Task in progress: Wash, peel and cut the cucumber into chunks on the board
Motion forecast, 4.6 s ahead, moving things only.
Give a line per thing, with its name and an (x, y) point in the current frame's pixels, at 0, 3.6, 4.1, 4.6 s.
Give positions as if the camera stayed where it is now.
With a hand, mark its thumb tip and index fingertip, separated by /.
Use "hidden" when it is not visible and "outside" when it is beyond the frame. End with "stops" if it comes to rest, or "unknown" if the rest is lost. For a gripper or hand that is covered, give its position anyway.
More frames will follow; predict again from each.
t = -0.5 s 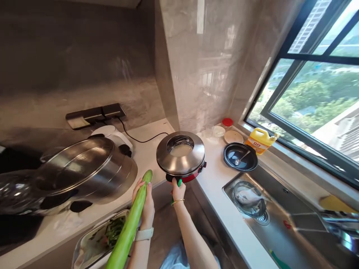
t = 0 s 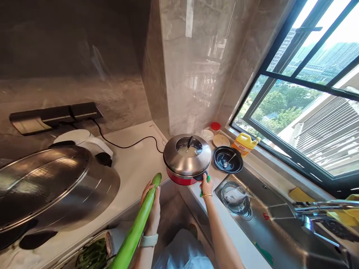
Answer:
long green cucumber: (138, 226) hidden (273, 215) (273, 199)
red electric pot with steel lid: (187, 158) (188, 148) stops
green peeler: (206, 182) (279, 260) (315, 237) (299, 233)
right hand: (204, 173)/(203, 182) (279, 243)/(273, 239) (325, 243)/(319, 229) (304, 230)/(300, 223)

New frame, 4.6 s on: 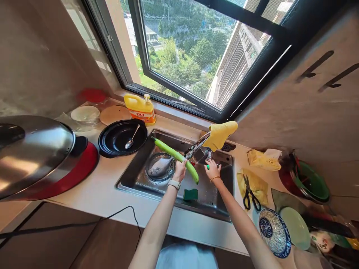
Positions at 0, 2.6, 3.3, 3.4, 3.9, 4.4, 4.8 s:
long green cucumber: (178, 157) (246, 193) (282, 254) (283, 244) (268, 218) (276, 221) (286, 227)
green peeler: (208, 166) (255, 185) stops
left hand: (188, 158)/(184, 157) (232, 208)/(237, 199) (273, 248)/(281, 248) (275, 238)/(283, 240) (265, 219)/(271, 219) (276, 236)/(285, 228) (288, 241)/(293, 232)

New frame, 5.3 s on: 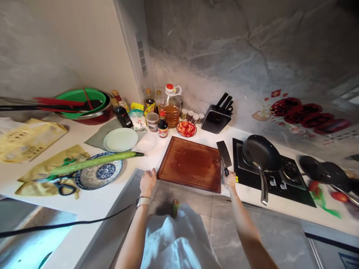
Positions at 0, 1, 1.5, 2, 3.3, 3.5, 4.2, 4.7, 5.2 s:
black cleaver: (224, 156) (186, 181) (140, 210) (94, 242) outside outside (46, 240) (43, 238) (28, 250)
brown wooden cutting board: (191, 164) (203, 187) outside outside outside stops
left hand: (155, 170)/(153, 174) (138, 198)/(146, 206) outside outside unknown

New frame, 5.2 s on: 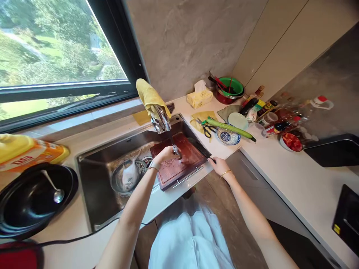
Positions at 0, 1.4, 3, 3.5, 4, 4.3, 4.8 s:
black cleaver: (201, 150) (181, 151) (203, 152) (195, 155) (206, 156) (217, 152) (272, 179)
brown wooden cutting board: (178, 160) (178, 160) (178, 160) (178, 158) (180, 166) (190, 174) (204, 189)
chrome faucet with pull-out spray head: (176, 150) (169, 138) (165, 135) stops
left hand: (179, 156)/(180, 153) (174, 144)/(173, 141) (156, 128)/(161, 136) unknown
right hand: (208, 159)/(210, 164) (178, 152)/(180, 151) (206, 165)/(208, 165) (192, 172)/(194, 171) (197, 175)/(199, 171) (205, 182)/(208, 181) (240, 205)/(248, 207)

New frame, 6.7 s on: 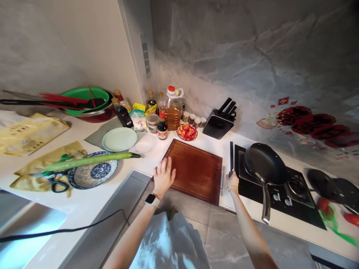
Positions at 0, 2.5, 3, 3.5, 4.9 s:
left hand: (174, 171)/(169, 161) outside outside outside outside
right hand: (227, 174)/(228, 172) outside outside outside outside

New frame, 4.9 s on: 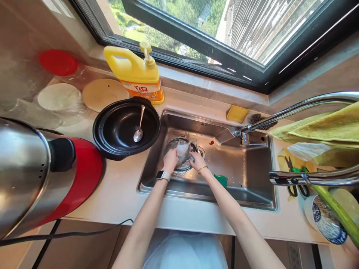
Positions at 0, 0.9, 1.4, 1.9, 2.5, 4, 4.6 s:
long green cucumber: (339, 211) (339, 211) (339, 211) (339, 211) (339, 211) outside outside
left hand: (175, 155)/(178, 154) (232, 172)/(234, 169) (247, 164)/(247, 165) (242, 173)/(239, 173) (298, 237)/(296, 231) outside outside

